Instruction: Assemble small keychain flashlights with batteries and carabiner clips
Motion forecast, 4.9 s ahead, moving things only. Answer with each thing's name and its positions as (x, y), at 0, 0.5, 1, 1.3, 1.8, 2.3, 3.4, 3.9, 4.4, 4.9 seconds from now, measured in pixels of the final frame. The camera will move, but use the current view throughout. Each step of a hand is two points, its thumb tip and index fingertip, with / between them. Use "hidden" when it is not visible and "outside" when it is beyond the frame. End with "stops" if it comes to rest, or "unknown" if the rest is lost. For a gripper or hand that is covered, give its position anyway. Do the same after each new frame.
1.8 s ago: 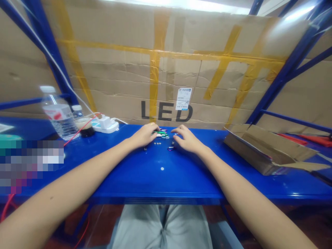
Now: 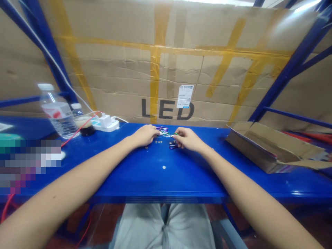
green carabiner clip: (176, 135) (176, 137) (177, 135) (177, 135) (173, 133) (172, 134) (180, 127) (180, 132) (181, 141) (176, 151)
left hand: (155, 135)/(159, 137) (153, 135)/(160, 137) (144, 129)/(146, 129) (144, 140)/(144, 141) (171, 139)/(168, 133) (170, 135)/(168, 133) (164, 131)/(166, 129) (162, 135)/(163, 135) (171, 138)/(175, 140) (154, 128)/(157, 130)
right hand: (172, 136)/(176, 138) (172, 138)/(176, 140) (174, 137)/(177, 138) (174, 137)/(177, 138) (171, 135)/(174, 135) (171, 138)/(167, 135) (179, 129)/(178, 128) (179, 133)/(180, 136) (182, 141)/(185, 144) (176, 151)/(178, 150)

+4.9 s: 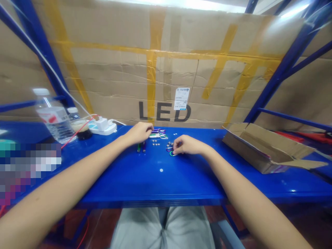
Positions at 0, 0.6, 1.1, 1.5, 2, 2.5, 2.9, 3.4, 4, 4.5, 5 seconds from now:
silver flashlight body: hidden hidden hidden hidden hidden hidden hidden hidden (154, 136) (165, 132) (168, 137)
silver carabiner clip: hidden hidden hidden hidden hidden hidden hidden hidden (162, 137) (176, 132) (174, 137)
left hand: (151, 130)/(155, 132) (151, 137)/(151, 139) (150, 137)/(150, 138) (153, 135)/(153, 136) (164, 146)/(164, 147) (160, 148)/(163, 150) (147, 145)/(150, 149) (149, 142)/(154, 144) (149, 138)/(149, 140) (164, 133)/(165, 132) (168, 136)/(166, 138)
right hand: (173, 153)/(175, 152) (176, 138)/(178, 141) (176, 141)/(171, 144) (173, 147)/(164, 147) (179, 137)/(172, 139) (179, 137)/(172, 139) (179, 137)/(173, 139) (178, 138)/(173, 140) (179, 137)/(174, 140) (171, 135)/(170, 133) (170, 137)/(173, 141)

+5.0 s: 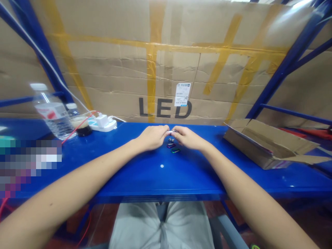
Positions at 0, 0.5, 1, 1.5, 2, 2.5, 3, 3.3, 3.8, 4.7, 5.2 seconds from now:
silver flashlight body: (168, 133) (169, 135) (166, 137) (155, 128) hidden hidden hidden hidden hidden hidden hidden
left hand: (169, 132)/(167, 135) (169, 133)/(167, 139) (169, 135)/(167, 140) (158, 126)/(160, 124) (157, 136)/(158, 139) (155, 137)/(157, 141) (161, 136)/(160, 139) (160, 136)/(160, 139) stops

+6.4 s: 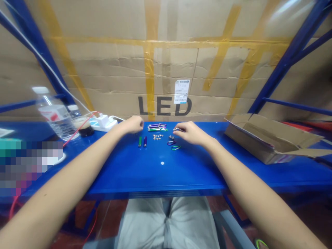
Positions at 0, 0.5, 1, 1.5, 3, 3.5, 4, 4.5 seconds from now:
left hand: (141, 130)/(142, 131) (143, 132)/(142, 133) (162, 135)/(163, 136) (157, 133)/(162, 138) (152, 132)/(157, 134) (158, 132)/(162, 133) (161, 135)/(160, 134) (151, 133)/(156, 135)

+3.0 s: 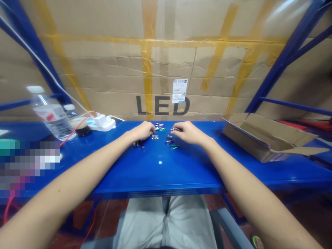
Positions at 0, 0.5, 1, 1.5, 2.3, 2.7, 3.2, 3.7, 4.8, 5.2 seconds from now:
silver carabiner clip: (176, 129) (176, 129) (176, 129) (174, 127) hidden hidden hidden hidden (163, 128) (166, 128)
left hand: (150, 132)/(155, 134) (156, 132)/(160, 132) (159, 135)/(159, 134) (150, 133)/(155, 134) (148, 135)/(153, 135) (148, 136)/(153, 136) (154, 140)/(153, 138) (149, 137)/(152, 137) (149, 132)/(152, 132) (163, 127)/(165, 128)
right hand: (172, 131)/(173, 134) (172, 132)/(173, 134) (171, 131)/(173, 134) (170, 130)/(170, 133) (159, 132)/(161, 134) (160, 132)/(161, 135) (160, 132)/(160, 135) (159, 132)/(161, 135) (161, 130)/(162, 133) (162, 129)/(166, 135)

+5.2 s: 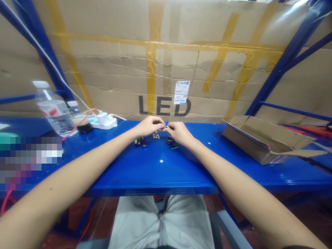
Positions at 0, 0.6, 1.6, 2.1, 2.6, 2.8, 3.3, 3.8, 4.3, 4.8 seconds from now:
silver carabiner clip: (167, 127) (167, 124) (178, 126) (177, 142) stops
green flashlight body: hidden hidden hidden hidden (156, 128) (155, 128) (156, 122) (166, 127) (166, 125) (155, 124)
green flashlight cap with carabiner: hidden hidden hidden hidden (163, 129) (162, 129) (163, 121) (175, 126) stops
left hand: (164, 127)/(166, 127) (164, 122)/(163, 123) (163, 127)/(163, 126) (165, 135)/(166, 136) (155, 124)/(158, 125) (150, 128)/(152, 129) (156, 123)/(156, 122) (168, 129)/(168, 127) (167, 123)/(163, 132) (156, 125)/(157, 125)
right hand: (164, 128)/(168, 134) (167, 122)/(168, 122) (178, 126)/(178, 128) (179, 143)/(181, 140) (180, 138)/(179, 138) (180, 133)/(181, 135) (176, 123)/(177, 122) (170, 128)/(172, 134) (174, 125)/(177, 130) (174, 125)/(177, 130)

